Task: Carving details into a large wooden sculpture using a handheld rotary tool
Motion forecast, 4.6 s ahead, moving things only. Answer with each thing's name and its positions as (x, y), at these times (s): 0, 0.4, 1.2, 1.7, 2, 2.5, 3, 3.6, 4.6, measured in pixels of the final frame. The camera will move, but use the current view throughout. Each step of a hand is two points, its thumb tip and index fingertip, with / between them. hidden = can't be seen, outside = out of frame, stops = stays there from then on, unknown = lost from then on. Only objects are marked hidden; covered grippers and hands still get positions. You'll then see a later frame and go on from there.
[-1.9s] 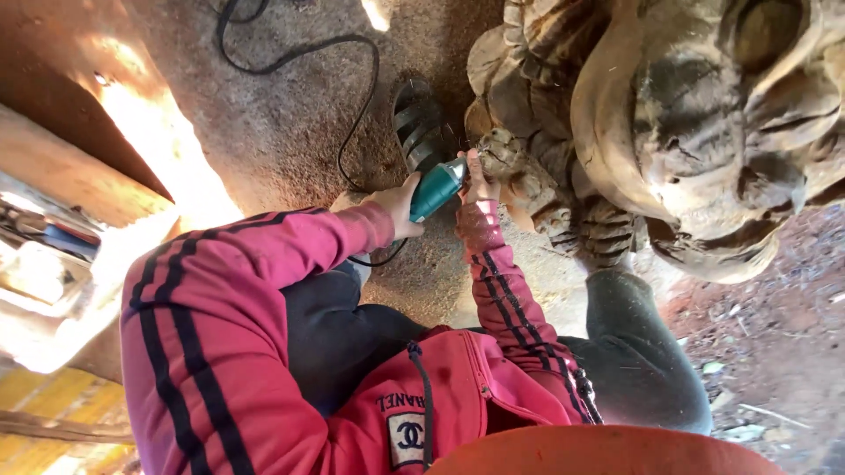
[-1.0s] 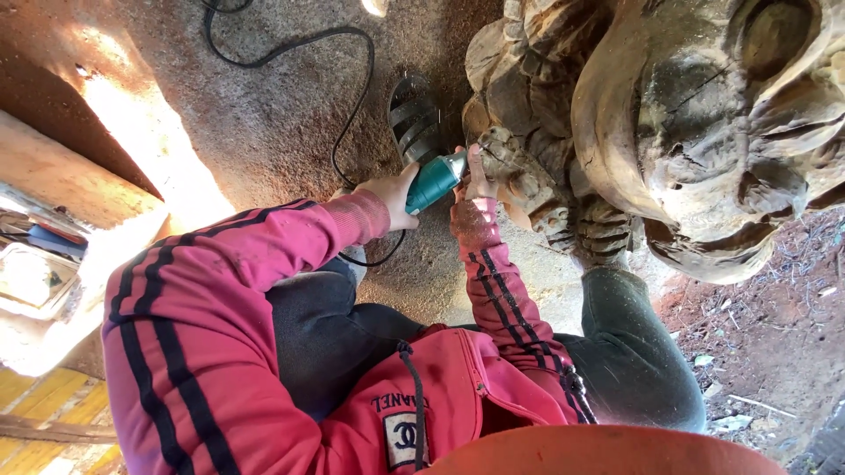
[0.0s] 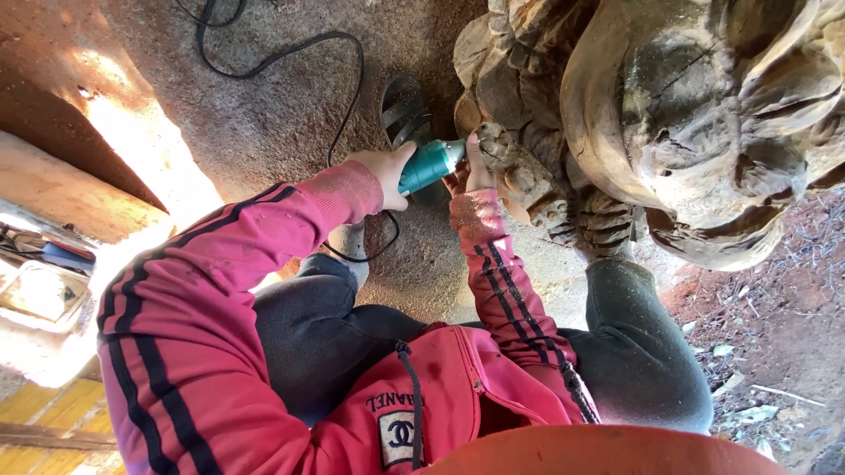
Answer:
teal corded rotary tool: (424, 168) (415, 175) (427, 172) (508, 222) (518, 220) (523, 221) (519, 220) (517, 219) (509, 221)
left hand: (404, 200)/(412, 149) (406, 218)/(403, 162) (446, 216)/(443, 151) (554, 249)/(523, 224) (557, 250)/(524, 235) (559, 241)/(529, 230) (554, 245)/(523, 228) (553, 243)/(520, 224) (538, 249)/(510, 229)
right hand: (474, 140)/(468, 154) (458, 137)/(453, 152) (459, 125)/(448, 136) (483, 160)/(504, 186) (492, 167)/(514, 184) (490, 173)/(509, 181) (487, 170)/(499, 175) (487, 168)/(506, 184) (494, 166)/(511, 170)

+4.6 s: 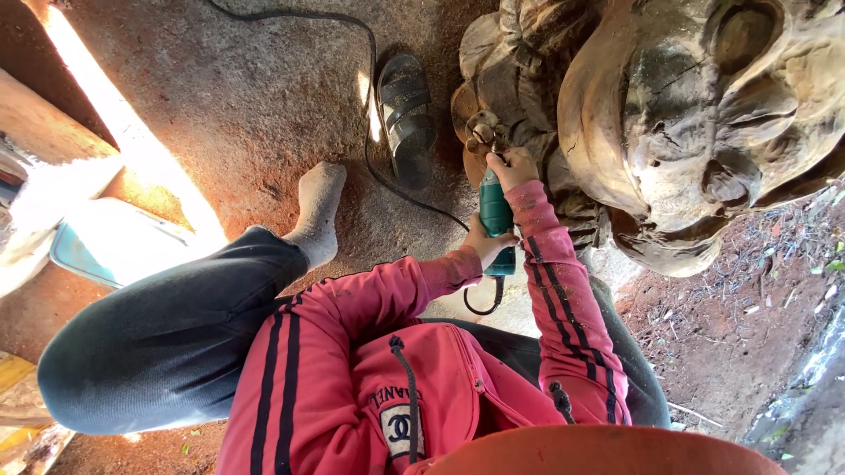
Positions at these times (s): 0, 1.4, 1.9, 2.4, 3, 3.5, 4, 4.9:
teal corded rotary tool: (495, 210) (427, 180) (421, 179) (435, 189) (448, 200) (456, 208) (444, 212) (437, 206)
left hand: (528, 240)/(497, 218) (435, 220)/(422, 182) (430, 213)/(418, 174) (451, 230)/(435, 195) (462, 239)/(442, 204) (472, 244)/(447, 210) (460, 244)/(434, 211) (454, 241)/(430, 200)
right hand: (485, 154)/(497, 161) (458, 140)/(459, 151) (457, 138)/(454, 156) (460, 142)/(456, 157) (479, 147)/(467, 164) (483, 150)/(475, 161) (463, 155)/(462, 164) (452, 148)/(462, 157)

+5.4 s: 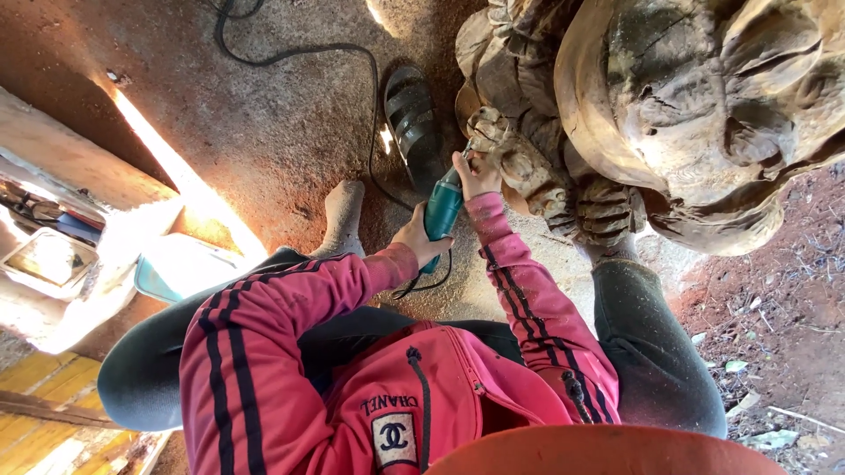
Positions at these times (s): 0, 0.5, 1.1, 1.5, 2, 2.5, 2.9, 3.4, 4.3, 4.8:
teal corded rotary tool: (442, 210) (447, 210) (457, 219) (456, 219) (455, 215) (453, 207) (433, 199) (392, 168) (398, 110) (391, 117)
left hand: (455, 241)/(431, 204) (459, 243)/(438, 205) (478, 248)/(449, 218) (481, 247)/(449, 219) (472, 244)/(446, 209) (465, 241)/(447, 198) (446, 240)/(425, 195) (380, 197)/(383, 149) (371, 115)/(410, 87) (365, 123)/(402, 92)
right hand: (447, 155)/(473, 157) (456, 156)/(477, 158) (458, 159)/(472, 180) (454, 158)/(477, 189) (468, 154)/(482, 183) (477, 151)/(482, 180) (457, 150)/(461, 171) (426, 129)/(423, 142) (445, 121)/(437, 115) (433, 125)/(432, 123)

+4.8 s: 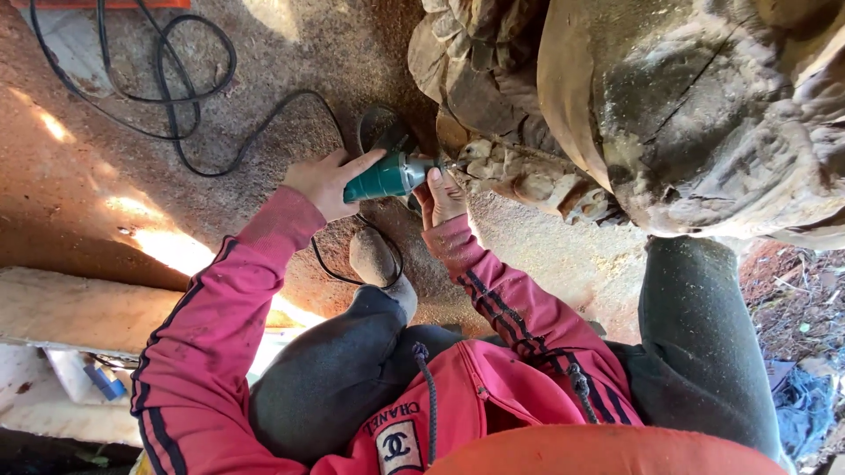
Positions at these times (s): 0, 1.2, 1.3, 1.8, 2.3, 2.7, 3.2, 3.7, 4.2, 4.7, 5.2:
teal corded rotary tool: (378, 178) (384, 168) (389, 165) (397, 165) (402, 159) (401, 161) (404, 161) (403, 164) (403, 163) (406, 169) (425, 177)
left hand: (353, 200)/(380, 149) (355, 178)/(390, 135) (358, 177)/(394, 130) (365, 180)/(393, 134) (363, 165)/(410, 117) (365, 173)/(406, 121) (370, 174)/(412, 121) (369, 174)/(407, 121) (365, 165)/(407, 119) (373, 185)/(402, 133) (395, 190)/(428, 141)
right hand: (428, 166)/(427, 155) (449, 163)/(437, 153) (451, 162)/(438, 152) (464, 162)/(445, 150) (469, 166)/(451, 155) (468, 163)/(449, 156) (475, 153)/(449, 145) (470, 160)/(445, 151) (473, 162)/(451, 157) (476, 153)/(443, 149) (484, 157)/(452, 153)

